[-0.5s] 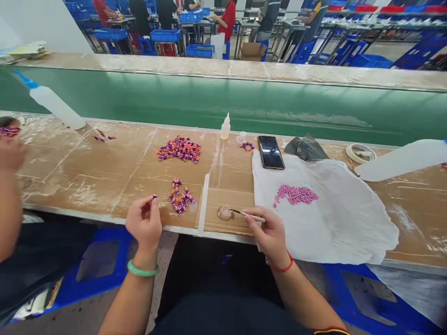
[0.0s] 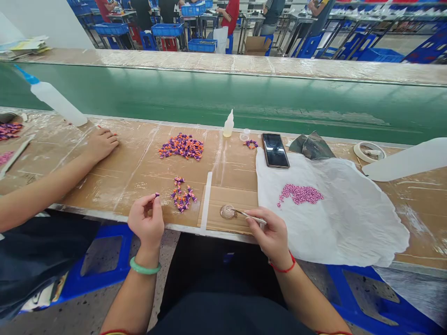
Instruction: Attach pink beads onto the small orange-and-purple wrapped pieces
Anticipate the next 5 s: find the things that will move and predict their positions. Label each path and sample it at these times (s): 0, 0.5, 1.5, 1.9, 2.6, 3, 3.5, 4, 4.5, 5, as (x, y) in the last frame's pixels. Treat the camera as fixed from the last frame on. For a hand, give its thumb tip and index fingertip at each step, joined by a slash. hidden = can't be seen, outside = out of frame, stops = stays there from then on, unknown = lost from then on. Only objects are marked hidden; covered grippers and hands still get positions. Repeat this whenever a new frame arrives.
tweezers with white grip: (248, 216) (247, 217) (241, 218) (241, 219) (242, 218) (242, 218) (241, 216) (245, 216) (293, 171) (287, 141)
right hand: (249, 216)/(245, 216) (248, 218)/(243, 219) (246, 224)/(235, 218) (245, 224)/(236, 218) (245, 223)/(236, 217) (246, 223)/(237, 218) (246, 223)/(237, 217) (249, 222)/(240, 216) (289, 176)/(284, 172) (288, 146)/(283, 143)

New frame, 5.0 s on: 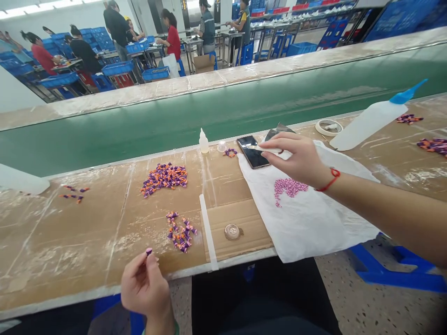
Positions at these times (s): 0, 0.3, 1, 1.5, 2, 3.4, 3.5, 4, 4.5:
tweezers with white grip: (261, 148) (244, 147) (239, 151) (240, 151) (240, 151) (243, 146) (241, 148) stops
right hand: (264, 152)/(258, 150) (246, 148)/(241, 148) (242, 151)/(236, 153) (241, 150)/(235, 153) (241, 149)/(236, 153) (242, 147)/(239, 148) (240, 149)/(238, 150) (238, 150)/(235, 152) (237, 151)/(234, 152)

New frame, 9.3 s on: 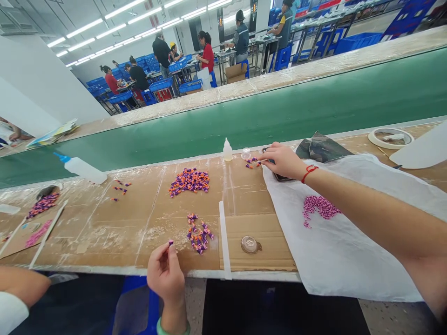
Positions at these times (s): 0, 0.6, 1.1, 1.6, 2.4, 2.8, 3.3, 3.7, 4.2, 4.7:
tweezers with white grip: (264, 160) (261, 161) (258, 161) (272, 155) (346, 148) (349, 148) (353, 149) stops
orange-and-purple wrapped piece: (170, 242) (171, 242) (171, 242) (171, 242) hidden hidden (171, 239) (178, 241) stops
right hand: (261, 162)/(256, 163) (260, 162)/(256, 163) (258, 161)/(252, 163) (269, 156)/(266, 156) (344, 146)/(343, 147) unknown

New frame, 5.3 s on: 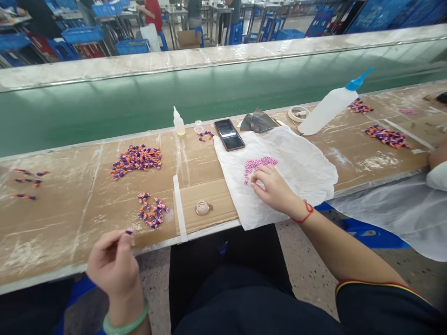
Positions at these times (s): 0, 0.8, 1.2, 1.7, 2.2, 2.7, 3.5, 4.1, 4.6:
orange-and-purple wrapped piece: (129, 232) (224, 244) (230, 243) (229, 240) (228, 233) (227, 227) (218, 234) (190, 229) (191, 229)
small pink bead: hidden (219, 222) (228, 221) (231, 233) (232, 229) (232, 224) hidden hidden hidden
left hand: (132, 231)/(127, 233) (222, 244)/(216, 221) (227, 241)/(222, 221) (229, 236)/(227, 228) (231, 226)/(232, 230) (227, 230)/(225, 239) (224, 233)/(215, 240) (192, 231)/(188, 229) (192, 232)/(192, 232)
right hand: (251, 183)/(252, 188) (224, 221)/(224, 228) (233, 218)/(229, 227) (235, 226)/(231, 232) (233, 225)/(233, 228) (231, 225)/(230, 228) (222, 232)/(226, 237) (209, 203)/(214, 203) (205, 201)/(211, 202)

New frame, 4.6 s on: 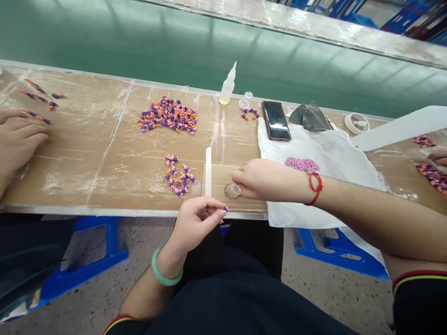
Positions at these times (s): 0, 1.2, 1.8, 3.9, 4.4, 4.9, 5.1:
orange-and-purple wrapped piece: (226, 209) (257, 235) (260, 233) hidden hidden hidden hidden
orange-and-purple wrapped piece: hidden hidden hidden hidden (181, 152) (196, 169) (202, 179)
left hand: (227, 212)/(226, 212) (256, 238)/(258, 233) (255, 238)/(259, 234) (172, 133)/(173, 137) (186, 155)/(176, 155) (202, 171)/(187, 169) (205, 179)/(191, 179)
right hand: (240, 184)/(247, 188) (271, 235)/(276, 240) (277, 236)/(282, 249) unknown

